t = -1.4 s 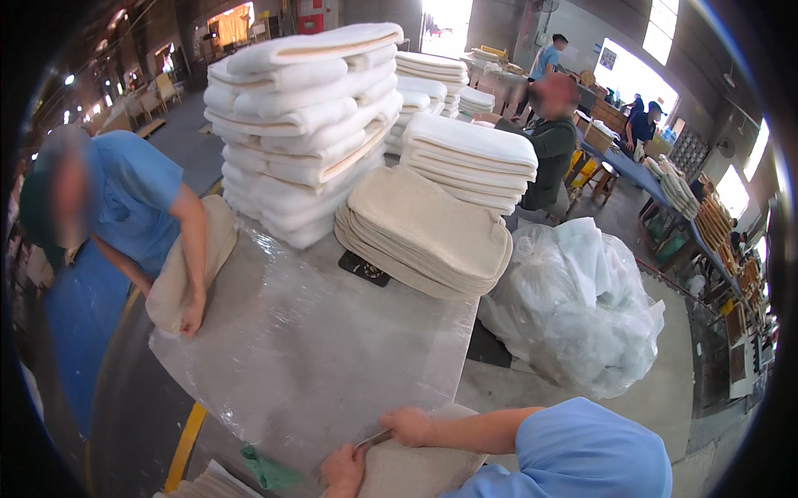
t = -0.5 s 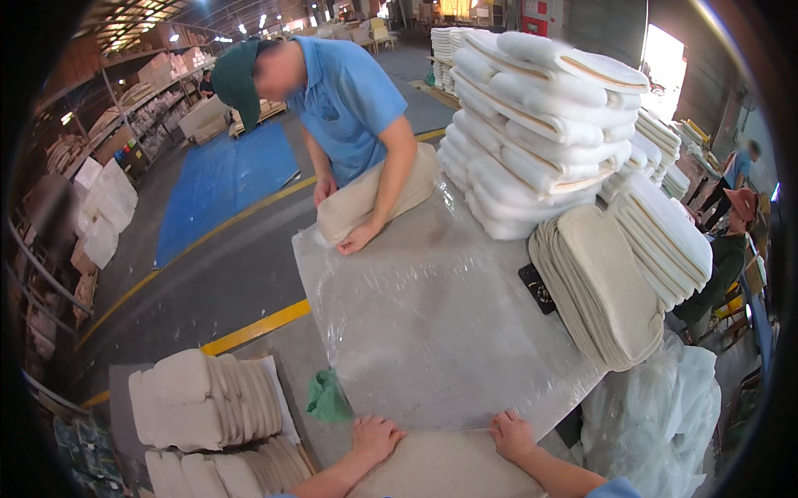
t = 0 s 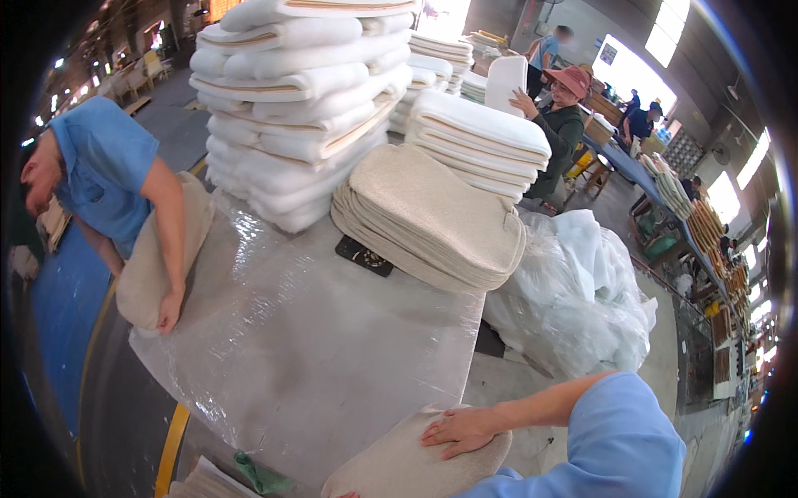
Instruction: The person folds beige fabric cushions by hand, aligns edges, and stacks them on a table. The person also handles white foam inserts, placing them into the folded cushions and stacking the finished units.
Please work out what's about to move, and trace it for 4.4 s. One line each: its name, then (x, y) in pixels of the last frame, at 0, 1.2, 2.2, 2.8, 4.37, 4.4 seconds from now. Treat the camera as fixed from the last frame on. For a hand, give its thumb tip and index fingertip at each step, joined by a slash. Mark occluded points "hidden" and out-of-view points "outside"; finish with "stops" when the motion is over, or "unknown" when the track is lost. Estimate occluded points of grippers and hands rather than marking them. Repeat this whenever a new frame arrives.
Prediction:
filled beige cushion: (411, 463) (383, 460) (382, 442) (372, 445) outside outside
left hand: outside/(356, 495) (294, 497)/(276, 473) (295, 486)/(290, 476) (309, 496)/(271, 476) outside outside
right hand: (441, 458)/(422, 440) (461, 386)/(450, 377) (458, 378)/(448, 368) (460, 365)/(450, 361) (385, 427)/(369, 414) (376, 437)/(362, 424)

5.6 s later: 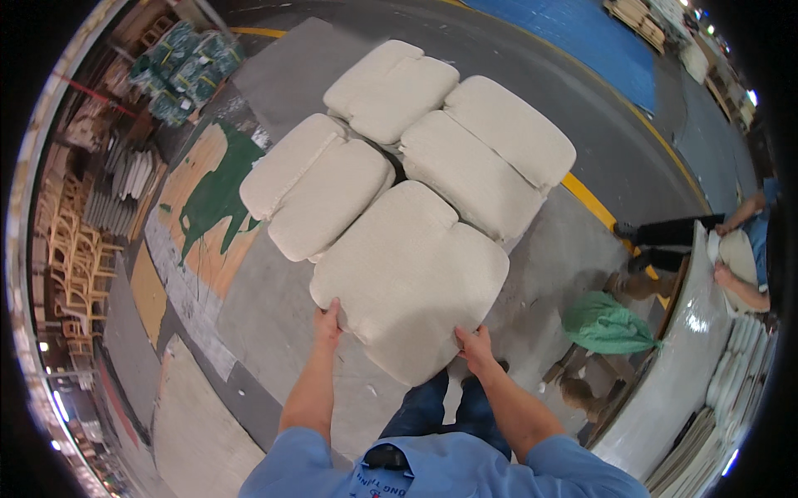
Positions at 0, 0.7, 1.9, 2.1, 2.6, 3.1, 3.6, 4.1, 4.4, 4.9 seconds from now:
filled beige cushion: (436, 305) (478, 307) stops
white foam insert: hidden hidden hidden hidden hidden hidden hidden (629, 442) (620, 417) (600, 388)
left hand: (338, 291)/(332, 293) (404, 272)/(398, 256) (614, 454)/(614, 450) (635, 455)/(635, 452) (643, 442)/(644, 435) (632, 444)/(631, 440) (666, 438)/(664, 433) (662, 386)/(646, 385) (655, 373)/(641, 365) (667, 356)/(665, 329)
right hand: (452, 326)/(464, 322) (504, 386)/(513, 381) outside outside unknown

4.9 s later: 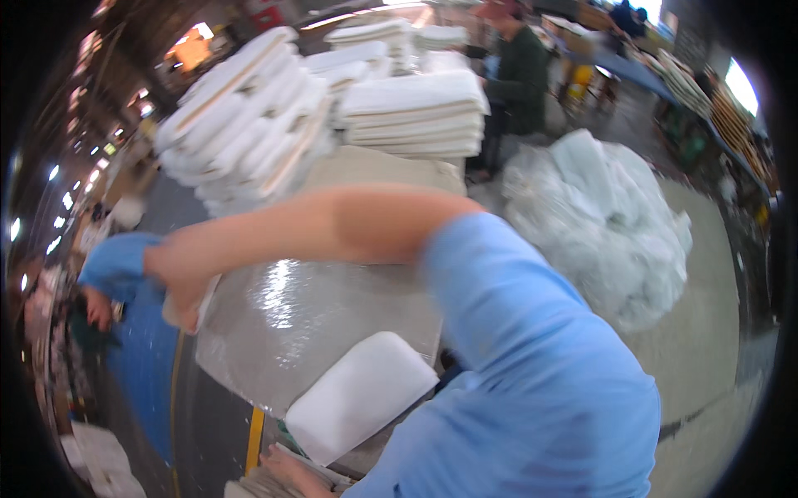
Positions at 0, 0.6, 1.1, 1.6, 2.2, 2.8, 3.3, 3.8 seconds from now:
white foam insert: (362, 396) (362, 397) (362, 399) (361, 401) (363, 399) (358, 397) (352, 406) (333, 430)
beige fabric cushion cover: (380, 172) (380, 172) (380, 172) (370, 187) (382, 182) (332, 309) (331, 331) (331, 331)
left hand: (268, 443)/(258, 451) (299, 455)/(288, 458) (328, 455)/(316, 456) (336, 458)/(325, 459) (324, 468)/(315, 466) (304, 442)/(297, 438) (293, 420)/(306, 419) (274, 445)/(291, 439)
right hand: (214, 318)/(193, 291) (109, 310)/(102, 287) (304, 186)/(311, 176) (350, 203)/(354, 206) (354, 193)/(356, 198) (342, 318)/(345, 312) (400, 332)/(415, 323) (430, 388)/(426, 365)

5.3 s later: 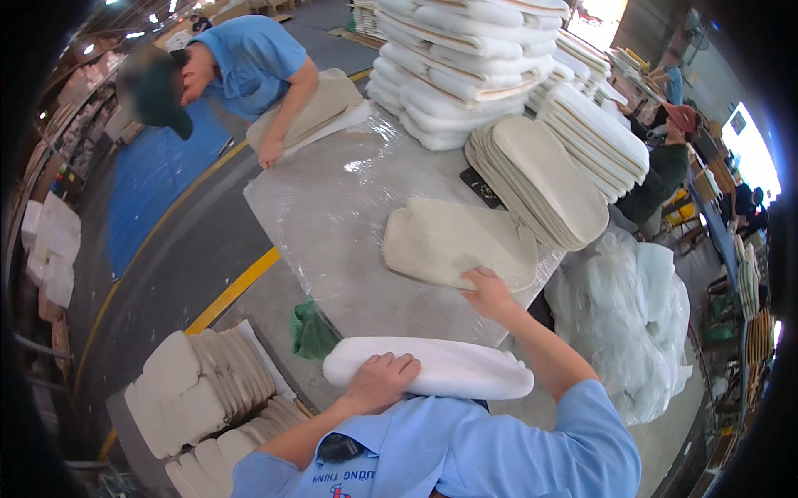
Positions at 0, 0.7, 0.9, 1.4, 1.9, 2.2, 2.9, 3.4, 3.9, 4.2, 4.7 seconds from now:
white foam insert: (430, 367) (429, 370) (427, 370) (426, 367) (427, 368) (431, 369) (443, 370) (443, 370) (455, 367) (434, 365) (440, 347)
beige fabric cushion cover: (460, 245) (452, 280) (452, 281) (454, 283) (455, 283) (456, 281) (476, 288) (512, 277) (589, 321) (623, 344) (617, 343)
left hand: (404, 386)/(413, 367) (402, 391)/(416, 367) (405, 388)/(416, 369) (409, 385)/(417, 366) (404, 388)/(415, 370) (403, 391)/(415, 370) (438, 322)/(441, 303) (482, 233)/(502, 239) (431, 383)/(467, 352) (385, 392)/(409, 366) (390, 358)/(401, 335)
right hand: (466, 294)/(465, 278) (441, 311)/(440, 307) (434, 271)/(431, 260) (435, 268)/(427, 252) (430, 272)/(419, 253) (431, 281)/(424, 270) (482, 286)/(469, 278) (572, 274)/(557, 249) (626, 306)/(629, 296) (661, 328)/(659, 325) (675, 322)/(671, 318)

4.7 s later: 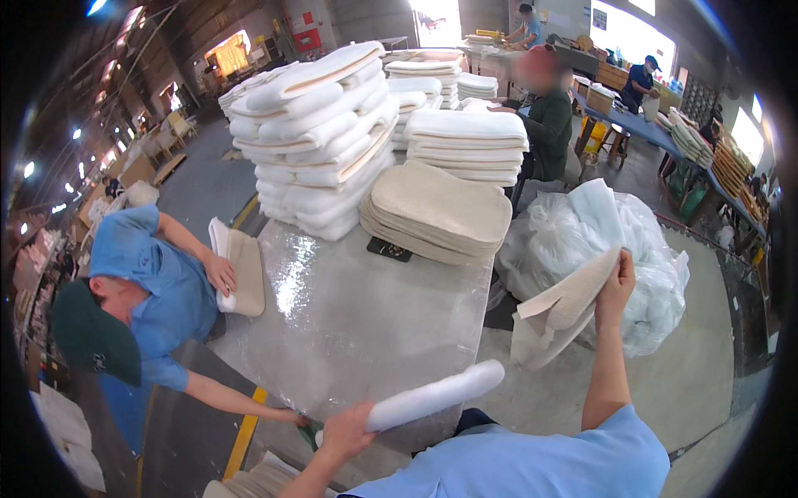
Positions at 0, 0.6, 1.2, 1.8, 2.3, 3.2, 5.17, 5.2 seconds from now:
white foam insert: (414, 402) (422, 409) (415, 417) (442, 405) (442, 405) (442, 405) (349, 454) (346, 454)
beige fabric cushion cover: (561, 311) (570, 263) (526, 258) (517, 261) (525, 282) (515, 356) (399, 420) (392, 422)
left hand: (376, 431)/(373, 409) (378, 443)/(377, 428) (386, 452)/(383, 433) (459, 309)/(454, 290) (495, 322)/(495, 305) (440, 377)/(463, 356) (356, 464)/(359, 448) (353, 467)/(355, 451)
right hand: (611, 251)/(606, 250) (596, 229)/(595, 231) (567, 208)/(564, 205) (571, 207)/(559, 202) (576, 235)/(567, 232) (576, 320)/(570, 313) (345, 452)/(357, 452) (340, 455)/(352, 455)

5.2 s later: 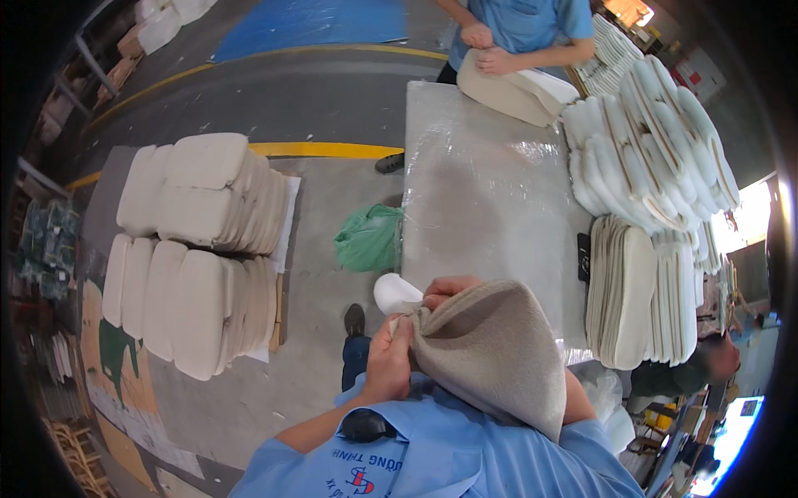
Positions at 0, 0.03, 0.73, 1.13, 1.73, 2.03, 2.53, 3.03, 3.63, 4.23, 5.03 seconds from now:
white foam insert: (397, 294) (395, 290) hidden hidden (484, 379) (479, 364) (469, 353) (465, 353) (479, 354) (498, 400) (502, 398)
beige fabric cushion cover: (493, 351) (486, 344) (413, 312) (411, 316) (457, 342) (452, 342) (445, 356) (438, 360) (448, 374) (461, 395) (450, 394)
left hand: (406, 317)/(425, 312) (399, 313)/(417, 307) (377, 279)/(376, 274) (382, 283)/(386, 262) (469, 348)/(476, 336) (474, 353)/(481, 343) (455, 334)/(464, 326) (429, 323)/(440, 316) (385, 219)/(396, 217) (489, 396)/(490, 413) (472, 422)/(481, 420)
right hand: (427, 303)/(425, 313) (419, 298)/(417, 308) (380, 259)/(377, 257) (394, 258)/(393, 253) (506, 443)/(509, 411) (501, 425)/(500, 411) (496, 437)/(507, 425) (468, 444)/(481, 435) (454, 450)/(466, 446) (445, 451)/(463, 446) (463, 451)/(490, 442)

